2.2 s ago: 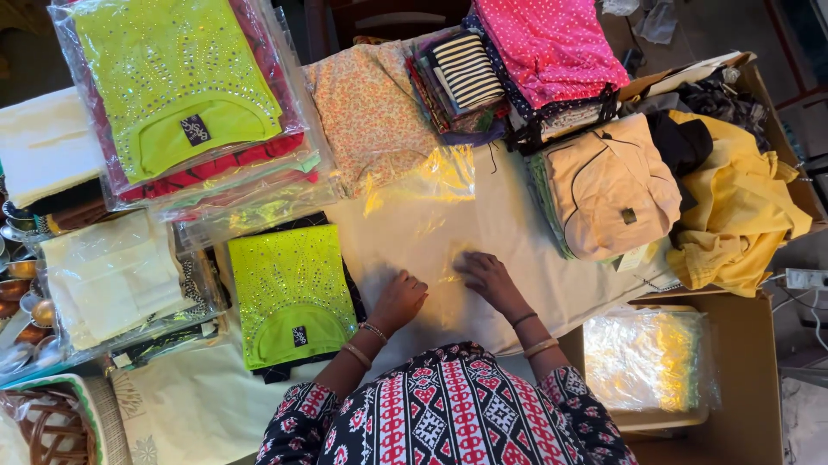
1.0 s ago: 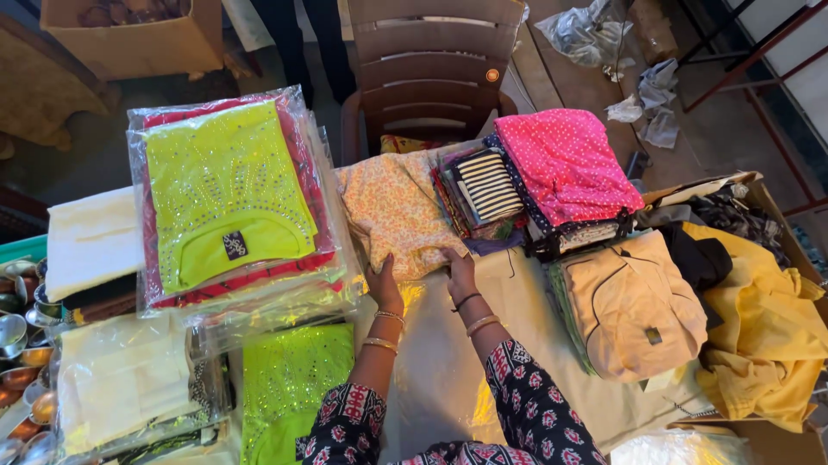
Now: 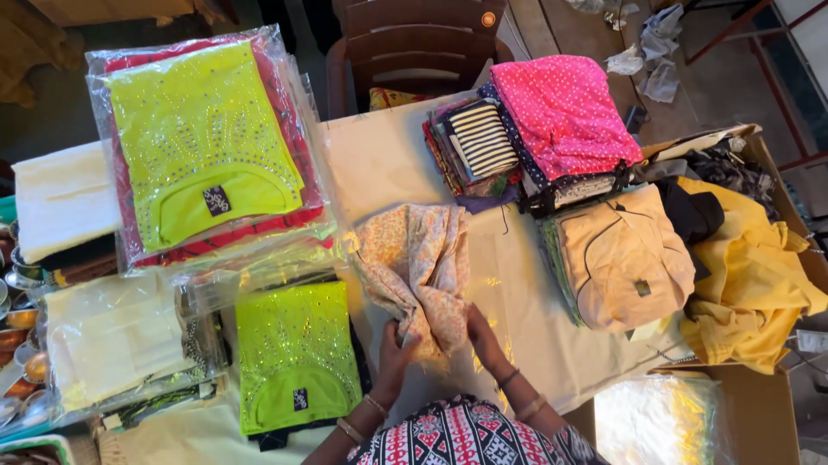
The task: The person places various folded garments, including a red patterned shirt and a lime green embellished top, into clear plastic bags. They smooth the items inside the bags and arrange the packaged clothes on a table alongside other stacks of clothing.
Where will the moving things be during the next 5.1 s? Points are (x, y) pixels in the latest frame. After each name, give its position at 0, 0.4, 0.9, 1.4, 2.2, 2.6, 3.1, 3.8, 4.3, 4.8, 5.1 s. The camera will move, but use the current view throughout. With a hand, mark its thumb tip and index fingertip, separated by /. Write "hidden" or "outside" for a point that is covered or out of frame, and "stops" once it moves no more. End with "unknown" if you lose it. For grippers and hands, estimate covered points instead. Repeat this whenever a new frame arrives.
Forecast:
peach floral garment: (417, 274) (424, 289) (428, 272) (437, 282) (559, 376) (539, 392) (520, 393) (528, 403) (497, 390) (496, 375) (485, 380)
left hand: (421, 340)/(406, 320) (399, 305)/(369, 294) (432, 299)/(416, 261) (433, 308)/(433, 271) (441, 351)/(441, 326) (459, 382)/(454, 348) (448, 341)/(446, 336) (461, 375)/(457, 341) (457, 326)/(455, 326) (469, 353)/(483, 338) (476, 337)/(482, 322)
right hand: (460, 320)/(456, 302) (469, 268)/(477, 250) (440, 279)/(439, 248) (429, 283)/(437, 257) (553, 389)/(568, 364) (540, 408)/(553, 383) (521, 425)/(523, 396) (539, 443)/(533, 414) (499, 427)/(505, 399) (497, 403)/(496, 371) (485, 402)/(470, 376)

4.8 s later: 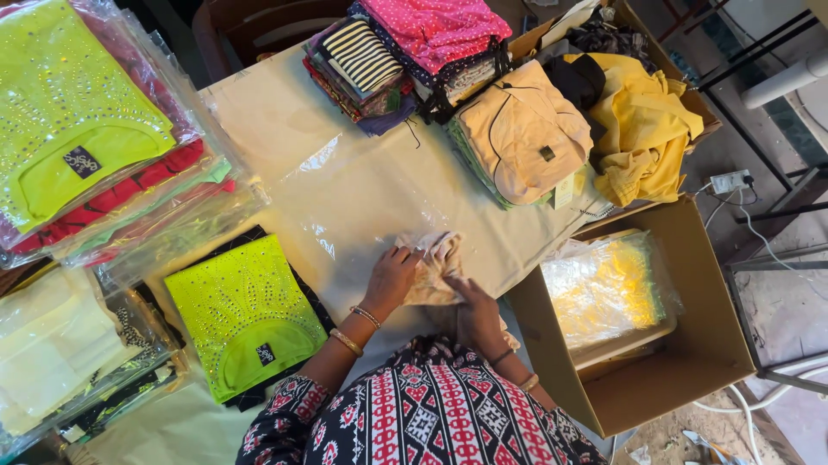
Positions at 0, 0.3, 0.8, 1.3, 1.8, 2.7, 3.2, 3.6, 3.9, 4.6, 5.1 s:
peach floral garment: (435, 271) (423, 275) (416, 248) (403, 227) (385, 193) (393, 221) (401, 225) (401, 228) (400, 229) (387, 223) (386, 222)
clear plastic bag: (369, 220) (361, 217) (375, 219) (380, 225) (376, 235) (376, 229) (376, 232) (369, 227) (363, 216) (367, 199) (375, 198)
left hand: (414, 268)/(422, 250) (416, 252)/(418, 237) (423, 289)/(435, 275) (454, 309)/(469, 296) (467, 332)/(481, 318) (455, 307)/(467, 289) (456, 309)/(468, 293) (454, 309)/(466, 293) (453, 309)/(473, 288) (445, 313)/(457, 298) (446, 311)/(457, 296)
right hand: (454, 307)/(445, 279) (441, 308)/(421, 289) (433, 281)/(431, 254) (429, 266)/(425, 244) (408, 237)/(392, 206) (433, 248)/(421, 225) (419, 261)/(407, 233) (397, 245)/(388, 234) (386, 255)/(357, 233) (388, 224)/(401, 184) (397, 199)/(412, 169)

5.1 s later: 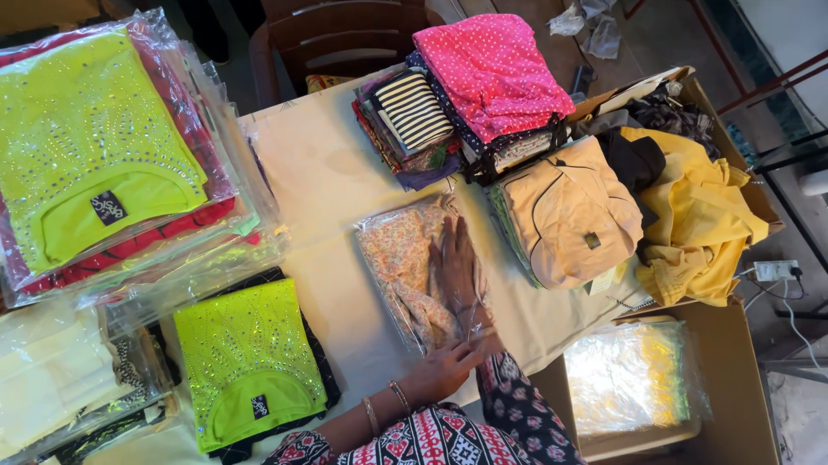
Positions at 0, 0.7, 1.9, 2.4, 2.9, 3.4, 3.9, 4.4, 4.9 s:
left hand: (465, 374)/(478, 360) (468, 374)/(481, 361) (472, 377)/(497, 358) (472, 376)/(477, 360) (420, 309)/(408, 273) (421, 311)/(408, 271) (462, 371)/(466, 321) (452, 358)/(452, 351) (441, 305)/(420, 260)
right hand: (432, 248)/(453, 219) (449, 323)/(445, 299) (406, 318)/(402, 293) (414, 321)/(403, 295) (456, 307)/(463, 277) (467, 332)/(464, 306) (470, 360)/(476, 331) (447, 319)/(447, 292) (433, 278)/(439, 256)

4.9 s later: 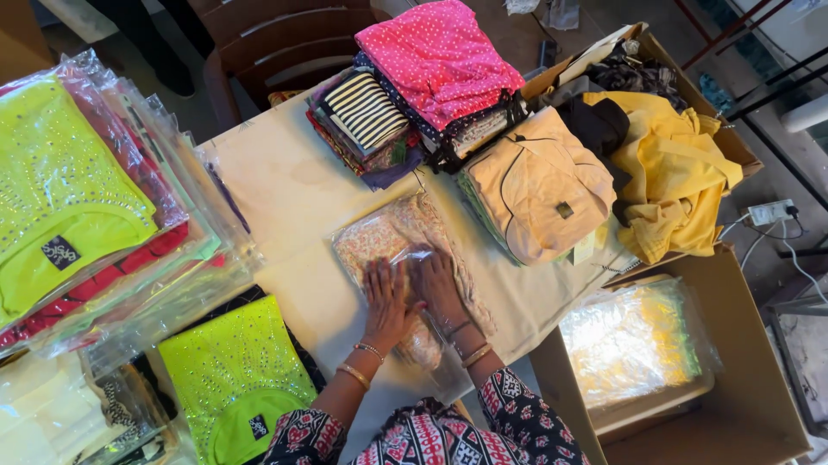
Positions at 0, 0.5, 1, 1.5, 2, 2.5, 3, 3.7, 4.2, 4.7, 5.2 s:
peach floral garment: (406, 269) (407, 261) (397, 254) (403, 256) (409, 257) stops
clear plastic bag: (411, 282) (408, 266) (399, 258) (410, 267) (420, 275) (418, 275) (412, 277) (411, 277) (409, 265) (417, 271) (410, 277)
left hand: (426, 302)/(397, 262) (421, 313)/(393, 270) (421, 310)/(395, 270) (424, 314)/(395, 268) (417, 318)/(394, 274) (420, 367)/(435, 351) (384, 377)/(400, 360) (390, 371)/(395, 362) (371, 364)/(378, 354) (372, 363)/(378, 354) (376, 310)/(358, 294)
right hand: (416, 277)/(419, 255) (411, 252)/(419, 223) (398, 230)/(407, 198) (444, 280)/(451, 246) (478, 321)/(479, 292) (488, 296)/(505, 269) (496, 332)/(485, 312) (411, 329)/(396, 306) (468, 322)/(461, 308) (479, 330)/(477, 319) (467, 289)/(482, 273)

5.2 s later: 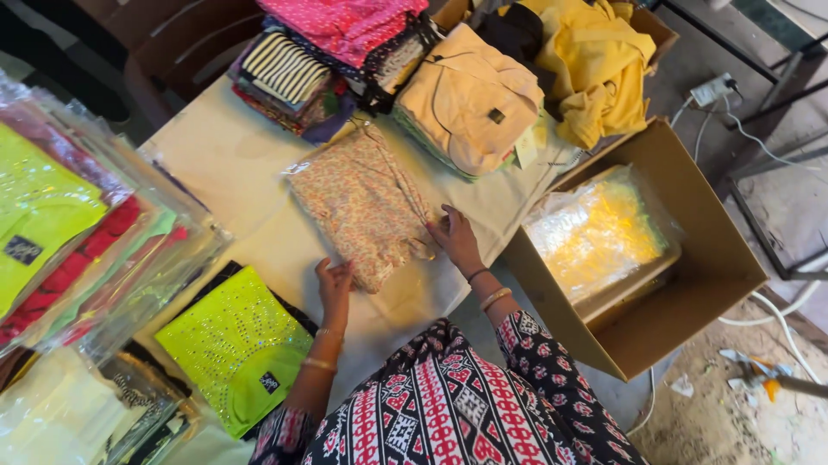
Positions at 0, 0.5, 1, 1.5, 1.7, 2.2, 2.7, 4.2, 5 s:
peach floral garment: (362, 207) (365, 228) (324, 251) (215, 140) (204, 144) (198, 148) stops
clear plastic bag: (370, 222) (370, 243) (327, 261) (217, 146) (207, 149) (202, 154) stops
bagged lime green embellished top: (23, 209) (23, 209) (23, 209) (23, 209) (23, 209) (23, 209) (23, 209) (10, 190) (33, 202)
bagged red patterned shirt: (58, 232) (58, 232) (58, 232) (58, 232) (58, 232) (58, 232) (58, 232) (58, 232) (54, 207)
left hand: (352, 266)/(331, 258) (362, 277)/(351, 273) (341, 300)/(311, 280) (258, 206)/(219, 192) (259, 211)/(232, 185) (281, 215)/(250, 194) (291, 244)/(268, 227) (9, 268)/outside outside
right hand: (430, 224)/(442, 206) (422, 240)/(432, 234) (383, 253)/(383, 222) (282, 154)/(269, 121) (285, 164)/(271, 120) (304, 164)/(275, 144) (323, 187)/(304, 176) (107, 172)/(117, 141) (166, 164)/(152, 165)

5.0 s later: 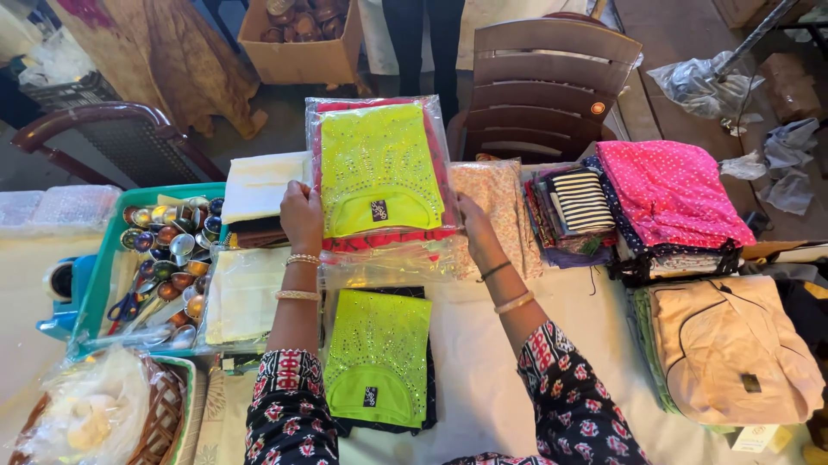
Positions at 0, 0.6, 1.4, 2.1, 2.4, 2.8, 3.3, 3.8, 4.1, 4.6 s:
bagged lime green embellished top: (378, 169) (372, 167) (376, 183) (376, 182) (374, 182) (375, 177) (369, 183) stops
bagged red patterned shirt: (384, 180) (398, 189) (487, 203) (492, 225) (491, 224) (502, 222) stops
left hand: (315, 190)/(307, 194) (310, 189)/(304, 188) (313, 194)/(308, 194) (322, 194)/(305, 186) (328, 201)/(309, 186) (341, 207)/(305, 184) (330, 217)/(301, 209) stops
right hand: (459, 201)/(447, 193) (470, 205)/(455, 202) (549, 231)/(542, 224) (528, 242)/(537, 222) (514, 243)/(524, 225) (436, 207)/(444, 187) (408, 215)/(413, 196) (438, 205)/(436, 192) (430, 212)/(449, 190) (422, 211)/(441, 192)

